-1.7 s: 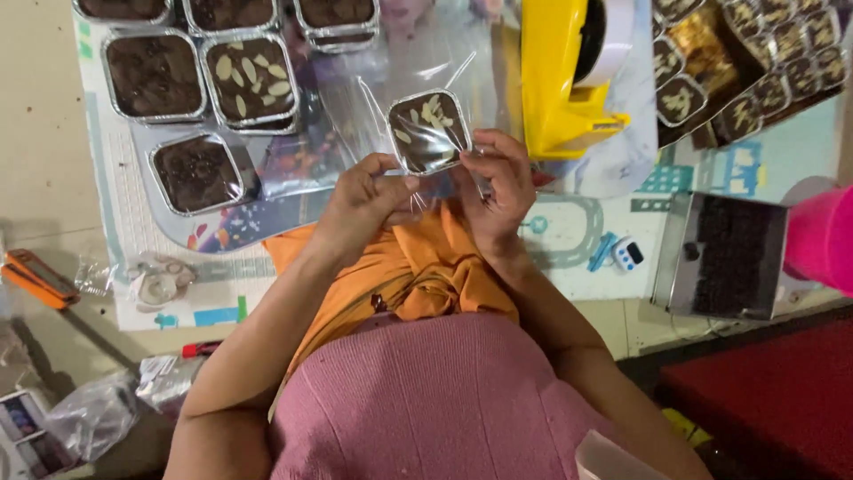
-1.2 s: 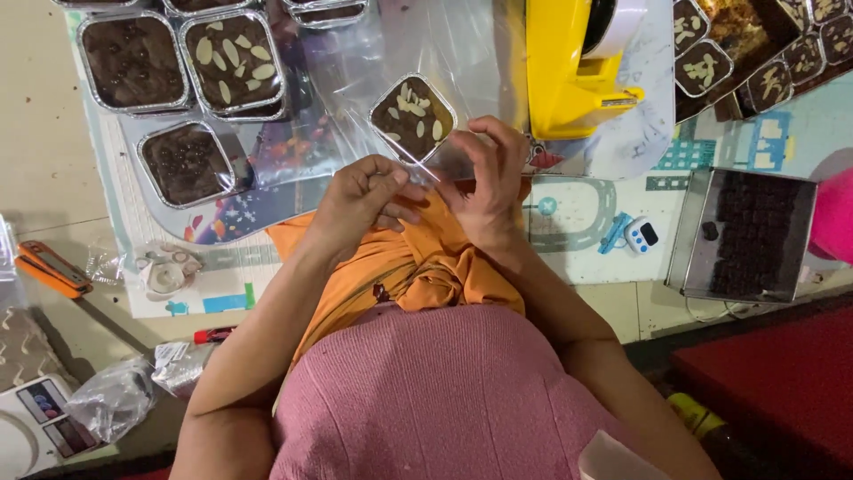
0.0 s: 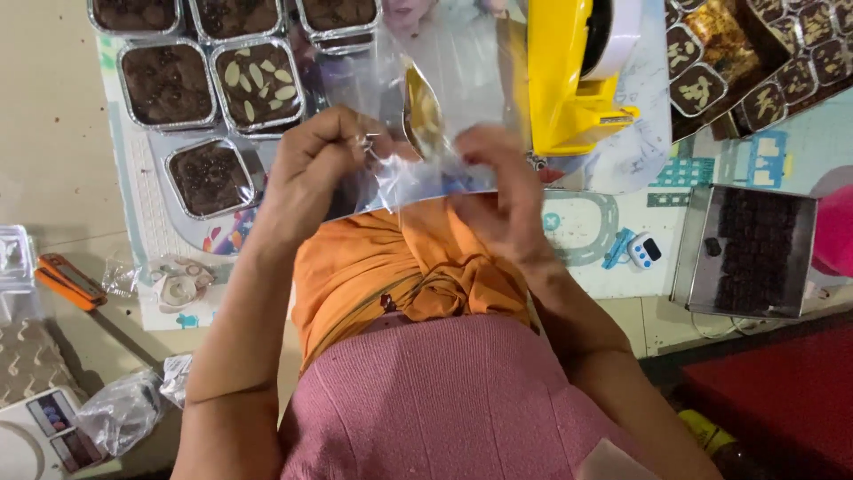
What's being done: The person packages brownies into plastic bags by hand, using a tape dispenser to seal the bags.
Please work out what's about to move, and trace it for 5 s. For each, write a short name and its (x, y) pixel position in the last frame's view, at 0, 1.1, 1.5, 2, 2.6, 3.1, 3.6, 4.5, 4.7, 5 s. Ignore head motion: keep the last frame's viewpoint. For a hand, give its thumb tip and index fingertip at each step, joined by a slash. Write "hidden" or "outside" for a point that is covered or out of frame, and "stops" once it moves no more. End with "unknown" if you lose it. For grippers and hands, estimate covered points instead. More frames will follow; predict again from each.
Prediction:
almond brownie in foil cup with clear plastic wrap: (424, 113) (447, 148) (457, 144) (445, 125) (444, 125) (444, 120) (447, 125) (430, 132) (428, 131) (440, 118)
left hand: (360, 160)/(366, 167) (397, 158)/(384, 146) (415, 156)/(421, 148) (421, 167)/(412, 161) (420, 155)/(435, 151) (433, 157)/(409, 158) (424, 152)/(407, 154) (414, 149)/(402, 157) (411, 145)/(399, 154) (418, 140)/(405, 144)
right hand: (438, 200)/(450, 144) (450, 178)/(453, 126) (449, 175)/(464, 127) (470, 158)/(477, 164) (463, 154)/(474, 162) (468, 154)/(480, 150) (479, 139)/(487, 148) (638, 74)/(628, 97) (639, 72)/(624, 100) (654, 90)/(651, 102)

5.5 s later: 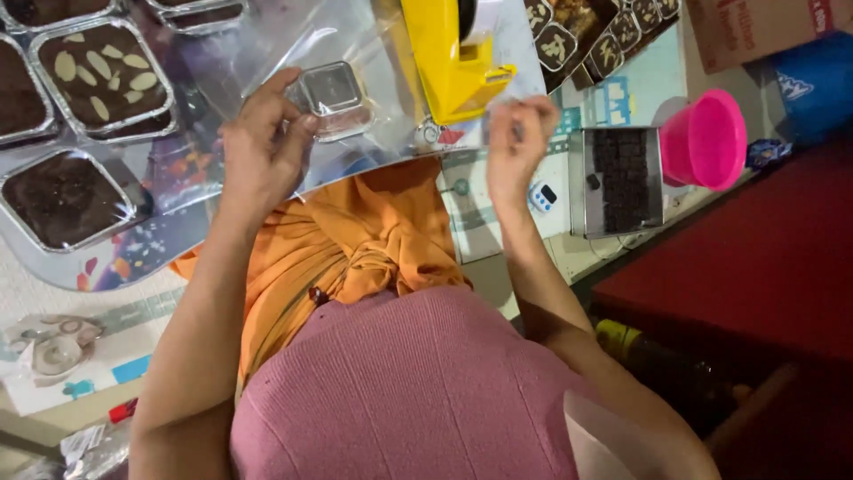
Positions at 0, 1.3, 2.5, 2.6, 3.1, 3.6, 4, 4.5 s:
almond brownie in foil cup with clear plastic wrap: (333, 97) (328, 142) (352, 158) (355, 165) (367, 171) (355, 177) (330, 120) (311, 106)
left hand: (313, 133)/(300, 138) (293, 159)/(290, 158) (237, 147)/(248, 78) (242, 143)/(256, 79) (270, 112)/(300, 4) (281, 91)/(296, 75) (306, 146)/(275, 89) (282, 137)/(288, 108)
right hand: (500, 119)/(500, 130) (343, 112)/(365, 82) (375, 149)/(345, 100) (378, 151)/(348, 99) (383, 149)/(352, 110) (379, 152)/(349, 115) (363, 114)/(355, 62) (329, 131)/(337, 85)

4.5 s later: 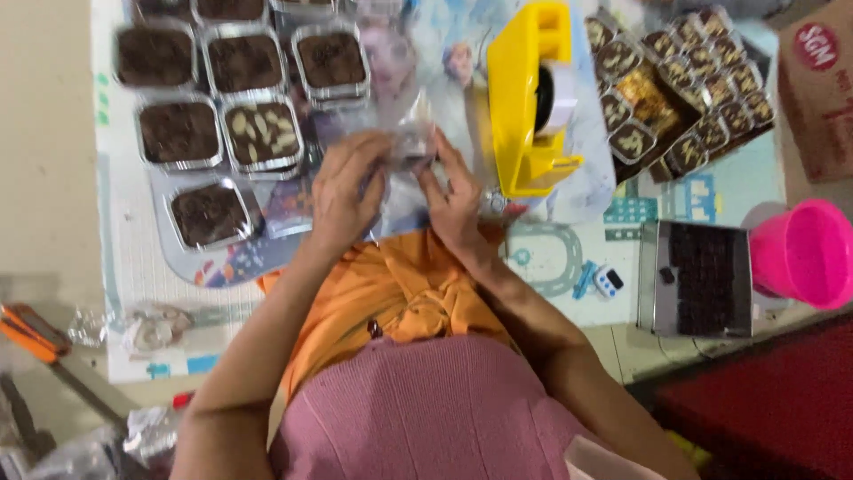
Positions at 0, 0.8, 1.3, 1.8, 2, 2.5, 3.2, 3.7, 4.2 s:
almond brownie in foil cup with clear plastic wrap: (411, 144) (401, 172) (405, 175) (402, 177) (401, 176) (398, 179) (396, 178) (403, 178) (396, 155)
left hand: (383, 165)/(394, 143) (397, 182)/(405, 173) (396, 198)/(388, 182) (399, 195)/(399, 190) (398, 194)/(399, 183) (392, 180)/(382, 147) (389, 190)/(382, 189) (391, 190)/(384, 188) (388, 172)/(334, 105)
right hand: (420, 166)/(434, 130) (407, 183)/(403, 145) (401, 195)/(399, 167) (416, 192)/(409, 171) (419, 191)/(418, 189) (406, 174)/(411, 177) (404, 190)/(405, 193) (406, 183)/(413, 184) (402, 184)/(423, 178)

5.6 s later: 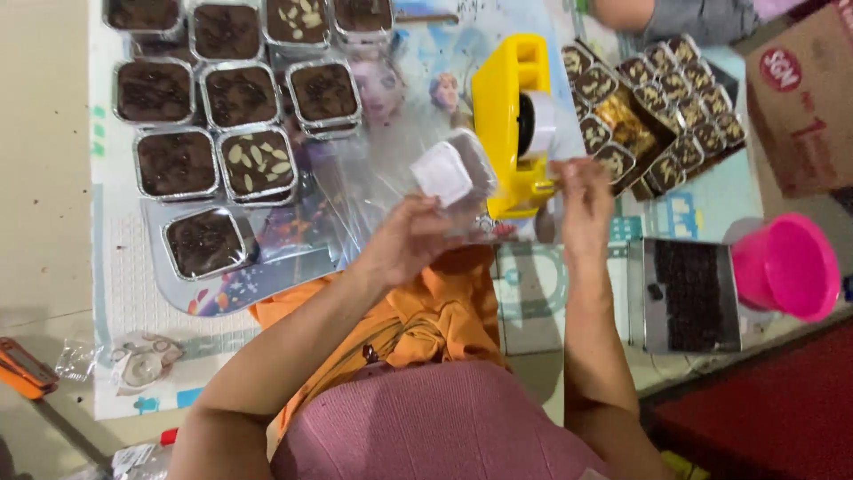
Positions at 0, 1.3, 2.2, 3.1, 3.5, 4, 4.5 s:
almond brownie in foil cup with clear plastic wrap: (453, 173) (449, 174) (419, 191) (487, 177) (450, 191) (447, 220) (427, 197)
left hand: (434, 196)/(436, 202) (436, 207)/(434, 186) (422, 226)/(414, 189) (459, 184)/(490, 190) (445, 227)/(439, 179) (433, 251)/(445, 201) (403, 219)/(417, 199)
right hand: (569, 166)/(559, 163) (498, 235)/(504, 228) (492, 196)/(507, 165) (534, 226)/(543, 241) (579, 224)/(567, 232) (484, 216)/(497, 212) (483, 232)/(463, 145)

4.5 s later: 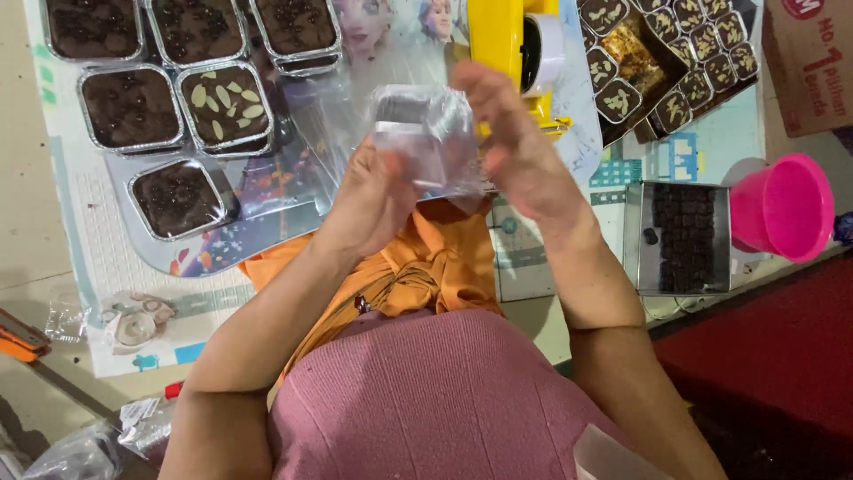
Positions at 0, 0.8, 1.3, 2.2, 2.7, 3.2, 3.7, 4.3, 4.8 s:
almond brownie in foil cup with clear plastic wrap: (420, 133) (455, 159) (513, 126) (477, 164) (468, 177) (442, 171) (494, 168) (500, 178) (484, 204)
left hand: (392, 161)/(409, 136) (454, 177)/(454, 137) (487, 128)/(515, 119) (449, 195)/(490, 141) (467, 210)/(481, 152) (410, 185)/(448, 135) (469, 155)/(498, 142) (489, 175)/(510, 152) (493, 232)/(507, 191)
right hand: (486, 175)/(462, 67) (562, 119)/(570, 79) (568, 114)/(574, 135) (511, 185)/(556, 184) (511, 199)/(507, 147) (587, 105)/(597, 99) (568, 108)/(573, 118) (589, 170)/(599, 172) (506, 218)/(533, 210)

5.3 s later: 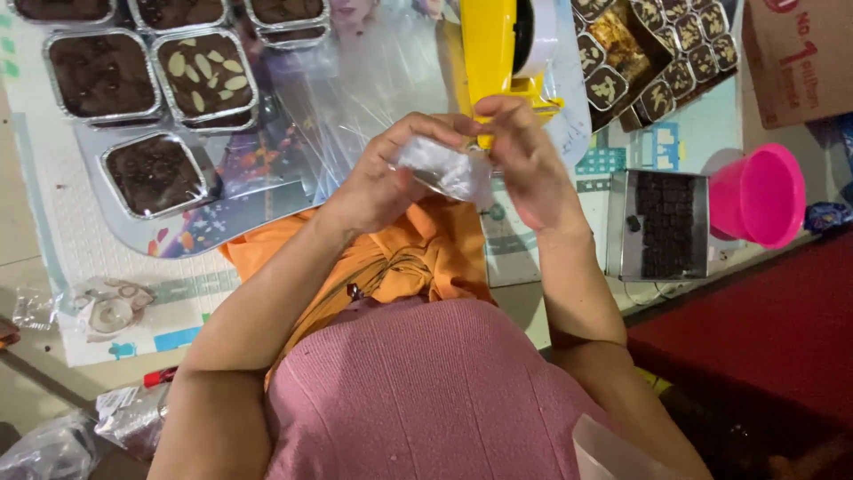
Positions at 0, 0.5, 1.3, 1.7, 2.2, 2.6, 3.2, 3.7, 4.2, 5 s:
almond brownie in foil cup with clear plastic wrap: (444, 168) (396, 161) (135, 163) (132, 168) (115, 154) stops
empty clear plastic bag: hidden (370, 93) (370, 93) (370, 93) (370, 93) (370, 93) (370, 93) (389, 94) (413, 104) (339, 87)
left hand: (405, 181)/(455, 146) (320, 134)/(385, 111) (193, 211)/(97, 158) (245, 198)/(51, 156) (220, 185)/(20, 174) (325, 176)/(311, 141) (390, 172)/(373, 120) (390, 172)/(375, 120) (396, 182)/(373, 113) (336, 122)/(326, 130)
right hand: (499, 154)/(485, 105) (424, 144)/(418, 92) (115, 152)/(132, 109) (218, 206)/(166, 147) (370, 106)/(404, 45) (385, 112)/(401, 76) (397, 111)/(419, 70) (405, 104)/(412, 91) (513, 78)/(491, 82) (628, 71)/(655, 40)

